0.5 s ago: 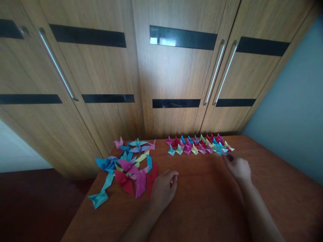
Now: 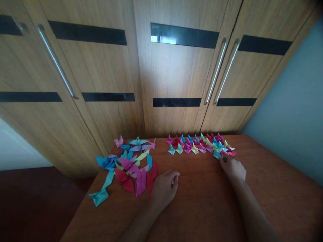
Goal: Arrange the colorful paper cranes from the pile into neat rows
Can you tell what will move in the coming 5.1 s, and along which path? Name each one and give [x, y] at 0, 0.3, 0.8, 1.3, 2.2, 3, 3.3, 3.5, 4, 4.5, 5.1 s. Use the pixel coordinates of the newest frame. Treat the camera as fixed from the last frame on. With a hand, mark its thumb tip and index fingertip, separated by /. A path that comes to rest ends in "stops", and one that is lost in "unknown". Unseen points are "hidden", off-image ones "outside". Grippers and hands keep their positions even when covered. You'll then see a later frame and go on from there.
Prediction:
small light turquoise paper crane: [127, 155] [127, 155] [127, 155] [127, 155] [127, 155] [127, 155] [130, 158] [131, 158] [145, 143] [180, 172] [181, 173]
left hand: [176, 178]/[181, 177] [176, 179]/[181, 178] [176, 178]/[181, 178] [170, 173]/[175, 171] [121, 151]/[119, 154] [120, 161]/[122, 160] [122, 162]/[125, 161] [122, 161]/[125, 160] [139, 148]/[142, 144] [174, 174]/[179, 171] [175, 175]/[179, 173]
right hand: [220, 157]/[223, 157] [220, 157]/[223, 155] [220, 155]/[223, 154] [190, 163]/[192, 170] [191, 163]/[193, 169] [191, 162]/[193, 169] [191, 162]/[194, 169] [191, 162]/[194, 169] [191, 162]/[193, 169] [186, 172]/[183, 170] [187, 170]/[186, 172]

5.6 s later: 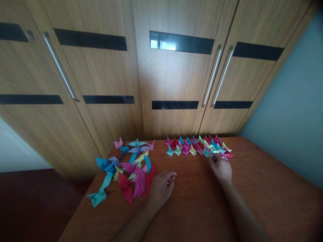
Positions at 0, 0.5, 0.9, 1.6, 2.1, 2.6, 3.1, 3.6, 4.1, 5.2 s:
small light turquoise paper crane: [98, 198] [98, 198] [98, 198] [98, 198] [98, 198] [98, 198] [106, 198] [119, 188] [160, 179] [185, 174]
left hand: [173, 178]/[178, 177] [173, 180]/[179, 180] [173, 180]/[179, 180] [173, 181]/[179, 181] [170, 181]/[177, 178] [92, 192]/[95, 184] [101, 201]/[104, 195] [112, 194]/[114, 189] [152, 182]/[156, 178] [178, 176]/[182, 174]
right hand: [211, 157]/[211, 157] [209, 159]/[211, 160] [209, 160]/[211, 161] [208, 160]/[211, 161] [198, 159]/[199, 163] [190, 165]/[192, 169] [190, 165]/[192, 169] [190, 165]/[192, 170] [189, 168]/[187, 169] [189, 169]/[188, 171]

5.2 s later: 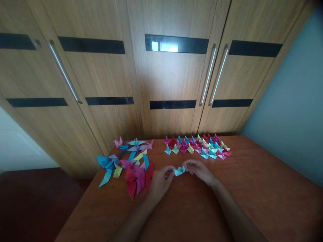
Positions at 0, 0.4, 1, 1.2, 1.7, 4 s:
small light turquoise paper crane: [180, 171] [185, 168] [198, 156] [197, 153] hidden [197, 154]
left hand: [173, 173]/[177, 171] [181, 174]/[183, 174] [198, 160]/[198, 163] [198, 158]/[198, 160] [200, 157]/[200, 157] [115, 158]/[118, 158]
right hand: [184, 166]/[183, 168] [193, 162]/[193, 166] [206, 165]/[206, 169] [207, 165]/[206, 169] [206, 164]/[206, 168] [192, 164]/[195, 169]

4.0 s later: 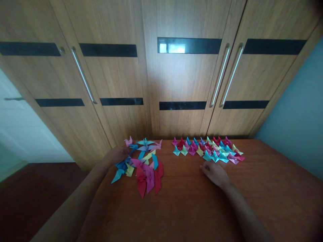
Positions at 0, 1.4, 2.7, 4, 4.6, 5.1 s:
small lavender paper crane: hidden [184, 171] [192, 172] [199, 156] stops
left hand: [126, 156]/[129, 156] [181, 172]/[180, 171] [188, 177]/[192, 177] [201, 159]/[202, 161] stops
right hand: [202, 166]/[205, 171] [188, 170]/[187, 169] [200, 166]/[201, 170] [207, 167]/[207, 171] stops

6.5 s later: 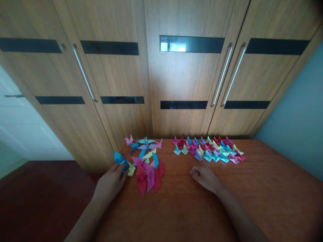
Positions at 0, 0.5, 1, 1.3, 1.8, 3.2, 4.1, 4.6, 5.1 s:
small blue paper crane: [124, 166] [123, 159] [176, 173] [183, 179] [185, 176] [191, 156] stops
left hand: [126, 171]/[126, 169] [123, 167]/[123, 166] [168, 176]/[172, 178] [177, 178]/[182, 179] [180, 179]/[182, 175] [191, 158]/[192, 159] [172, 167]/[175, 164] [128, 170]/[127, 168] [129, 174]/[130, 171]
right hand: [192, 172]/[195, 178] [191, 171]/[195, 178] [190, 170]/[188, 170] [187, 178]/[186, 177] [190, 170]/[189, 175] [195, 169]/[194, 173] stops

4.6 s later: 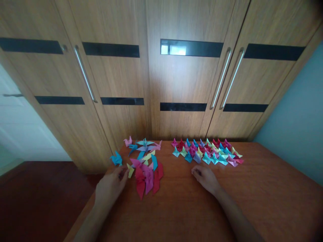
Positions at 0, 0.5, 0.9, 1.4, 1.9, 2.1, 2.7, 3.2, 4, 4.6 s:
small yellow paper crane: [130, 171] [130, 171] [122, 165] [169, 175] [180, 181] [180, 182] [183, 183] [182, 163] [183, 157] [182, 157]
left hand: [127, 171]/[126, 169] [127, 175]/[129, 173] [119, 169]/[120, 167] [162, 176]/[167, 175] [175, 184]/[180, 182] [174, 184]/[178, 182] [177, 188]/[182, 188] [179, 168]/[181, 170] [182, 161]/[183, 161] [181, 169]/[183, 167]
right hand: [194, 171]/[194, 175] [194, 171]/[194, 175] [193, 172]/[193, 176] [185, 176]/[183, 177] [185, 178]/[184, 180] [185, 177]/[184, 180] [190, 169]/[188, 172] [191, 172]/[188, 174] stops

